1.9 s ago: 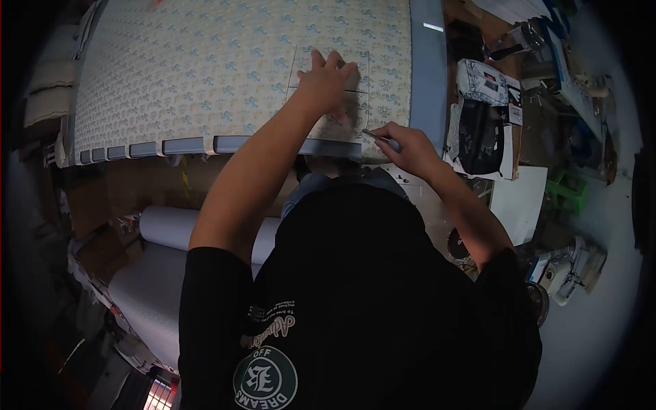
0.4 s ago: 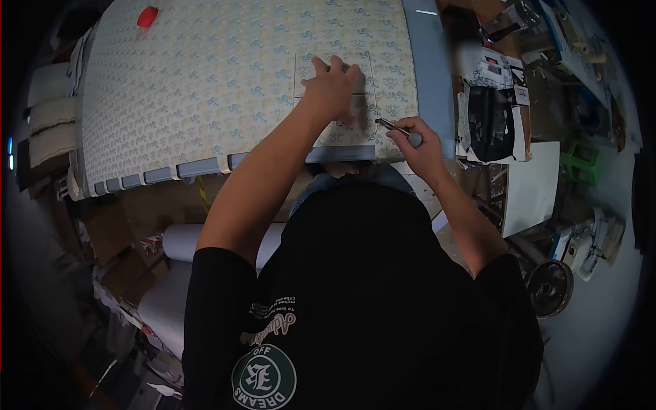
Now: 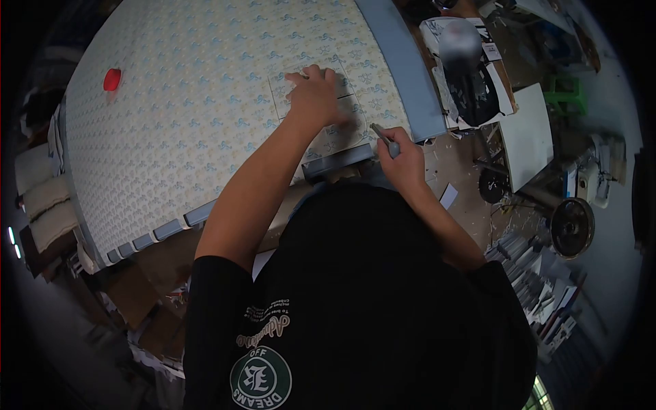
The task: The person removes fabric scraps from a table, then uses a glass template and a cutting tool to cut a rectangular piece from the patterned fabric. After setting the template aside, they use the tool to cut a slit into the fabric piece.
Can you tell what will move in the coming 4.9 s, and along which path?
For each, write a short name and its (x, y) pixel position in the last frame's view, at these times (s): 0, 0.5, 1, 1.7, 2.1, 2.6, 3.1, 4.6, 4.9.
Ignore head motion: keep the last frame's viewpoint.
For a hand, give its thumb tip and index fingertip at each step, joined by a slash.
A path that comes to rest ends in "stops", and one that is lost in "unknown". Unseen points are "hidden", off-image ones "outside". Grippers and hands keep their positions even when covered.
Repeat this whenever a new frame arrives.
grey-handled metal cutting tool: (385, 139) (380, 143) (376, 142) (378, 141) (375, 121) (346, 59) (349, 56) (276, 62) (262, 59)
left hand: (343, 123)/(322, 74) (345, 123)/(323, 72) (343, 123)/(323, 72) (342, 124)/(323, 72) (341, 123)/(323, 71) (342, 116)/(322, 74) (342, 119)/(315, 74) (323, 106)/(303, 82) (320, 106)/(296, 86)
right hand: (379, 140)/(384, 133) (374, 142)/(381, 138) (370, 141)/(379, 137) (372, 139)/(379, 134) (369, 122)/(376, 116) (341, 63)/(347, 56) (345, 56)/(351, 49) (278, 67)/(274, 61) (266, 63)/(261, 63)

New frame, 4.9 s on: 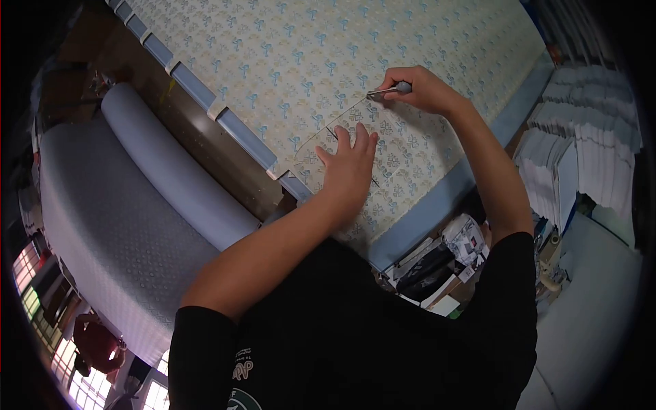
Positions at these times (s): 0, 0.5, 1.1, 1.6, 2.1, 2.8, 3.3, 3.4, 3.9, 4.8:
grey-handled metal cutting tool: (391, 90) (376, 88) (313, 128) (312, 129) (297, 139) (293, 125) (440, 139) (410, 186) (358, 228) (352, 227)
left hand: (359, 166)/(371, 134) (353, 169)/(370, 133) (356, 164)/(367, 134) (356, 167)/(365, 138) (356, 165)/(368, 135) (356, 168)/(367, 138) (346, 177)/(355, 141) (338, 179)/(352, 143) (329, 184)/(349, 148) (327, 189)/(350, 152)
right hand: (387, 96)/(386, 90) (378, 98)/(374, 91) (319, 132)/(316, 128) (316, 135)/(312, 130) (305, 147)/(300, 143) (304, 137)/(298, 134) (434, 145)/(436, 138) (406, 190)/(408, 181) (355, 231)/(350, 223) (348, 230)/(350, 224)

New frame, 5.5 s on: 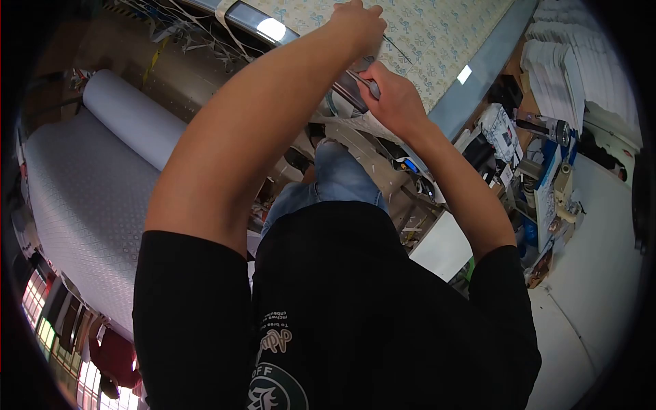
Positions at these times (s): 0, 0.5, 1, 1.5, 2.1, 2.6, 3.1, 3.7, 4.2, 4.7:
grey-handled metal cutting tool: (364, 82) (343, 63) (335, 57) (326, 44) (353, 79) (420, 20) (366, 22) (357, 23) (364, 33) (347, 32)
left hand: (351, 58)/(378, 28) (343, 42)/(375, 19) (364, 26)/(371, 26) (352, 34)/(373, 25) (352, 33)/(363, 27) (361, 70)/(358, 61) (367, 77)/(356, 58) (361, 95)/(355, 67) (361, 85)/(350, 59) (359, 83)/(351, 60)
right hand: (361, 85)/(366, 76) (336, 64)/(343, 55) (328, 59)/(337, 50) (318, 45)/(330, 39) (346, 78)/(357, 74) (413, 16)/(414, 13) (372, 26)/(370, 20) (350, 28)/(350, 21) (360, 36)/(355, 27) (346, 36)/(341, 29)

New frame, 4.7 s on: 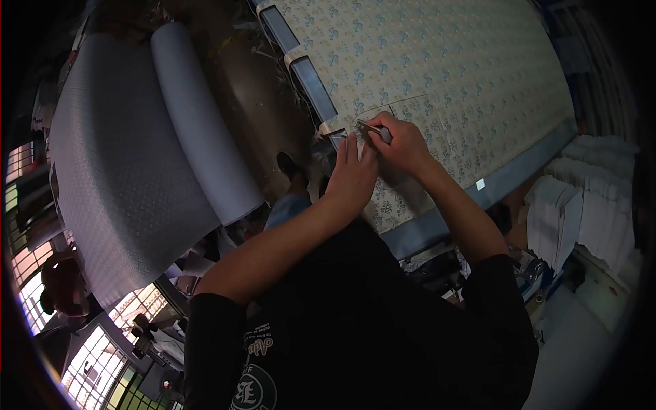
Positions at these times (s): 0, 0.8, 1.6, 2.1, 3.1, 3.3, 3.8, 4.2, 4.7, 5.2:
grey-handled metal cutting tool: (375, 130) (367, 126) (371, 122) (367, 123) (483, 118) (487, 113) (486, 110) (487, 113) (475, 108) (426, 69)
clear glass template: (405, 140) (405, 140) (405, 140) (405, 140) (474, 117) (479, 109) (479, 109) (478, 112) (469, 112) (419, 77)
rectangular patterned fabric piece: (405, 140) (405, 140) (405, 140) (405, 140) (401, 147) (400, 139) (393, 74) (472, 13) (459, 25) (459, 25)
left hand: (367, 174)/(370, 152) (365, 177)/(366, 159) (362, 175)/(367, 154) (364, 174)/(368, 154) (386, 132)/(373, 107) (374, 132)/(364, 116) (362, 47)/(365, 46) outside (376, 3)/outside (356, 27)/(374, 13)
right hand: (372, 133)/(372, 125) (363, 129)/(366, 119) (371, 128)/(368, 122) (366, 131)/(363, 123) (474, 121)/(484, 111) (480, 113)/(490, 105) (481, 111)/(491, 103) (482, 113)/(492, 105) (464, 106)/(478, 101) (415, 71)/(426, 61)

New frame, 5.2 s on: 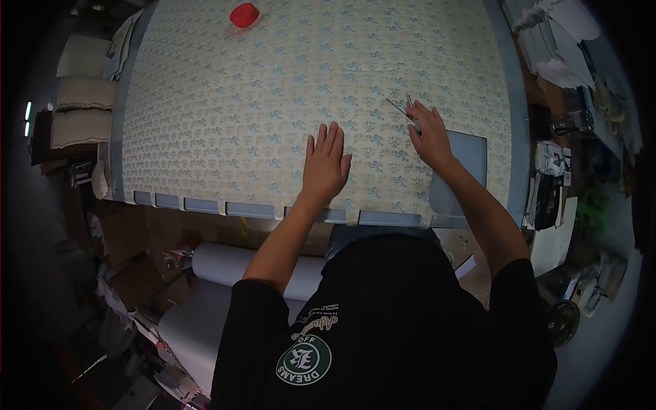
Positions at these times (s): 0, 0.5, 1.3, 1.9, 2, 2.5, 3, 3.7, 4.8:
grey-handled metal cutting tool: (413, 116) (393, 127) (391, 133) (399, 143) (399, 142) (399, 137) (397, 134) (406, 139) (431, 190)
clear glass template: (408, 116) (392, 133) (265, 62) (259, 20) (258, 10) (266, 18) (207, 80) (333, 147) (373, 166)
left hand: (347, 155)/(339, 129) (354, 232)/(352, 219) (287, 94)/(268, 77) (272, 45)/(259, 32) (270, 34)/(259, 21) (272, 47)/(261, 29) (237, 95)/(216, 90) (360, 182)/(333, 162) (359, 208)/(342, 173)
right hand: (411, 127)/(406, 111) (397, 139)/(387, 124) (392, 153)/(388, 140) (398, 159)/(393, 144) (399, 160)/(393, 145) (402, 150)/(395, 137) (398, 150)/(394, 135) (400, 150)/(399, 135) (418, 195)/(419, 189)

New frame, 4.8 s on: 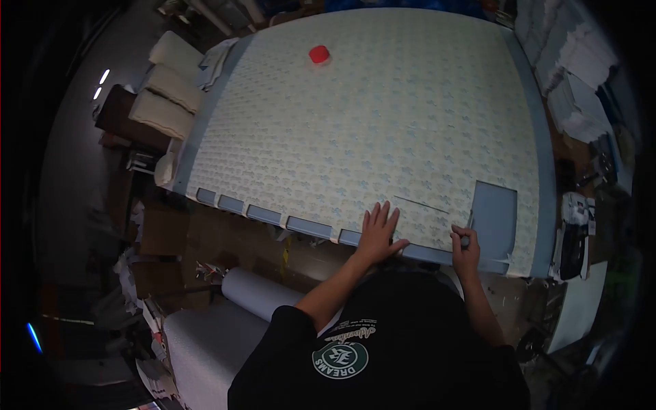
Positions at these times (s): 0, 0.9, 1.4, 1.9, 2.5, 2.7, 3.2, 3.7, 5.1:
clear glass template: (421, 204) (438, 206) stops
left hand: (405, 241)/(395, 208) (418, 245)/(414, 215) stops
right hand: (455, 234)/(457, 230) (443, 249)/(460, 232) (443, 249)/(462, 228) (443, 250)/(457, 241) stops

